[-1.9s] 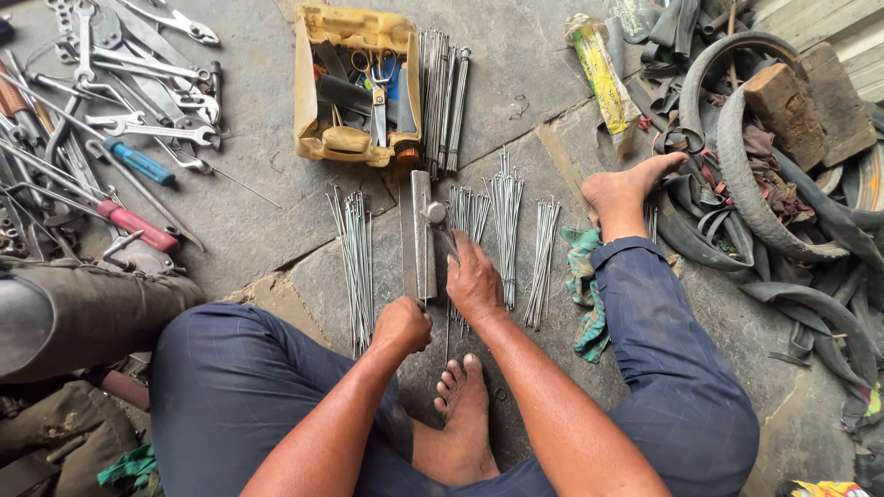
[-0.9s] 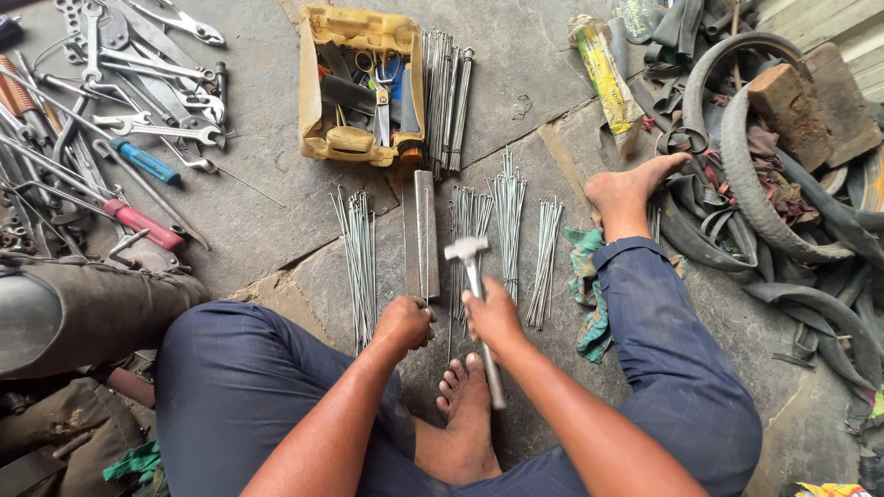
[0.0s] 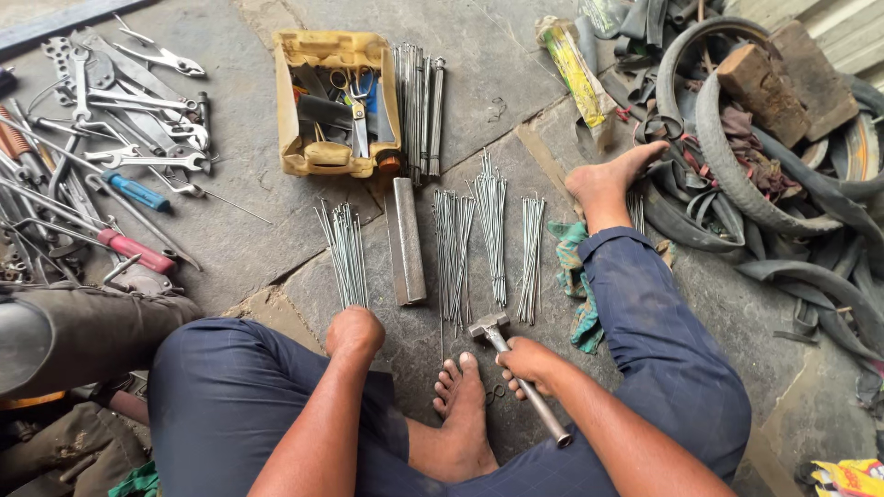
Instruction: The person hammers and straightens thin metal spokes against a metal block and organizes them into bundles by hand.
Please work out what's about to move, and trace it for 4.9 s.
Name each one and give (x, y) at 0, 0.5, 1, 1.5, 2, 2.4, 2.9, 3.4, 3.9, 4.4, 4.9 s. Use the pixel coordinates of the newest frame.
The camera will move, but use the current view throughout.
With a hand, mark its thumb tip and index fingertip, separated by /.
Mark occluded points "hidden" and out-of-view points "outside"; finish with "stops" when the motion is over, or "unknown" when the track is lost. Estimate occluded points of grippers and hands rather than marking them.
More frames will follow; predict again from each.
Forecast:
bent thin metal spoke: hidden hidden (459, 262) (434, 273) (429, 279) (428, 280) (429, 290) (426, 283) (410, 263) (410, 261) (415, 270)
left hand: (365, 325)/(357, 319) (396, 310)/(381, 329) (405, 316)/(393, 337) (435, 290)/(447, 284) (439, 290)/(442, 289) (439, 292)/(440, 296) (433, 285)/(433, 290) (436, 284)/(431, 291) (423, 267)/(424, 267) (422, 265)/(427, 261) (454, 297)/(431, 304)
right hand: (496, 358)/(498, 359) (471, 308)/(478, 303) (454, 296)/(456, 302) (452, 332)/(448, 334) (455, 357)/(453, 367) (452, 360)/(446, 368) (465, 343)/(448, 365) (456, 355)/(457, 367) (476, 339)/(476, 329) (484, 330)/(488, 315) (507, 316)/(509, 306)

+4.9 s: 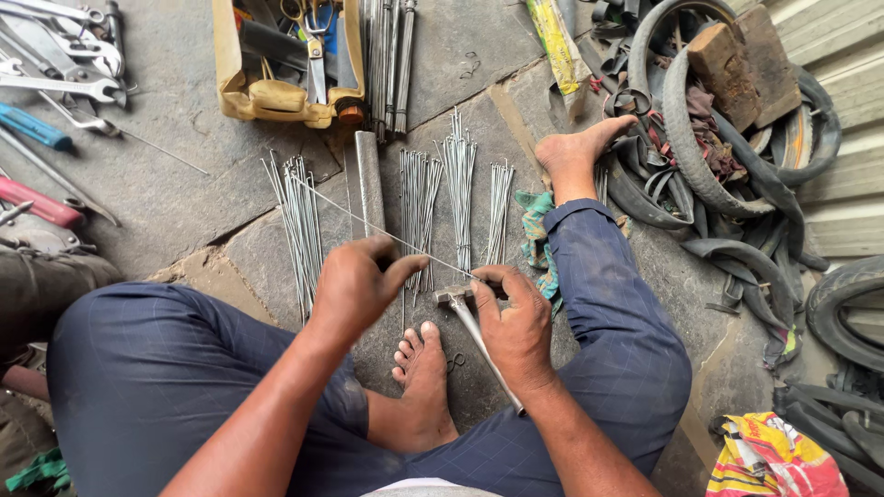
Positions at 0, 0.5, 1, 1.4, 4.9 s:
bent thin metal spoke: (383, 232) (404, 285) (390, 288) (406, 343) hidden
left hand: (423, 263)/(397, 268) (458, 298)/(467, 285) (450, 308)/(474, 298) (468, 331)/(475, 326) unknown
right hand: (477, 284)/(480, 274) (503, 302)/(505, 292) (501, 317)/(501, 304) (503, 340)/(503, 317) outside

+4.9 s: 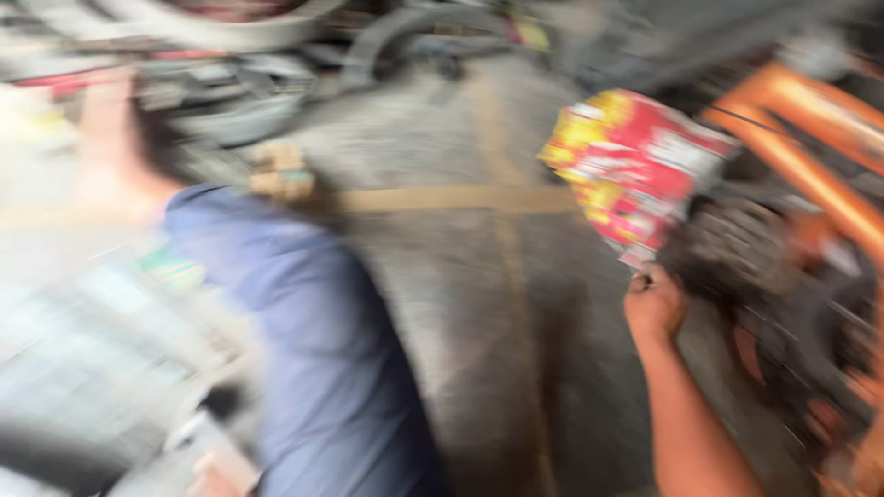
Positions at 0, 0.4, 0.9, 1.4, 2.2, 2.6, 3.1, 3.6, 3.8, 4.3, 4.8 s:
steel hammer: (315, 416) (315, 416) (315, 416) (315, 416) (315, 416) (315, 416) (265, 404) (239, 398) (105, 451) outside outside
thin metal spoke: hidden hidden hidden (90, 416) outside outside outside outside outside outside outside
right hand: (639, 277)/(643, 269) (466, 263)/(458, 245) (189, 420)/(196, 402) (130, 435)/(136, 434) outside outside (144, 471)/(162, 424) (141, 454)/(163, 444) outside/(40, 491) outside outside

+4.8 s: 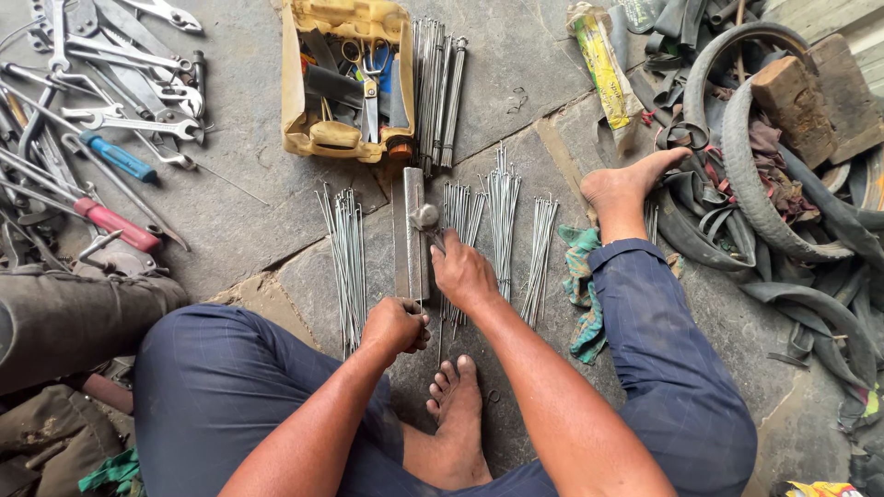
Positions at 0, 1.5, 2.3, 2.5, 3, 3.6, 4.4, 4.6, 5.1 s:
steel hammer: (439, 247) (512, 400) (512, 400) (512, 400) (512, 400) (512, 400) (512, 400) (513, 402) (516, 355)
thin metal spoke: (418, 242) (412, 258) (340, 260) (338, 258) hidden hidden hidden hidden hidden
thin metal spoke: hidden hidden hidden hidden (474, 244) (461, 233) (420, 246) (415, 242) (411, 242)
left hand: (426, 314)/(426, 321) (417, 265)/(439, 296) (353, 269)/(341, 255) (352, 266)/(332, 246) (363, 260)/(357, 253) (374, 255)/(376, 257) (423, 317)/(426, 320) (420, 310)/(421, 316) (417, 306)/(418, 314)
right hand: (437, 245)/(445, 242) (490, 290)/(487, 276) (465, 263)/(473, 267) (461, 254)/(472, 250) (469, 255)/(477, 247) (462, 254)/(466, 251) (480, 304)/(492, 289) (488, 364)/(512, 366) (488, 327)/(493, 323)

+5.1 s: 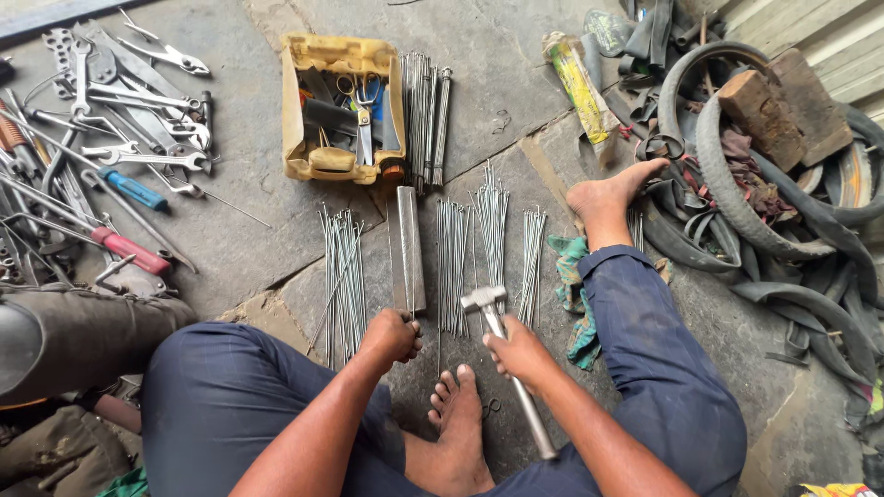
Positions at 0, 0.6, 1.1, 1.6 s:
steel hammer: (512, 362) (442, 248) (439, 242) (437, 223)
right hand: (486, 338)/(491, 333) (440, 260)/(446, 237) (438, 256)/(442, 231) (436, 238)/(443, 211)

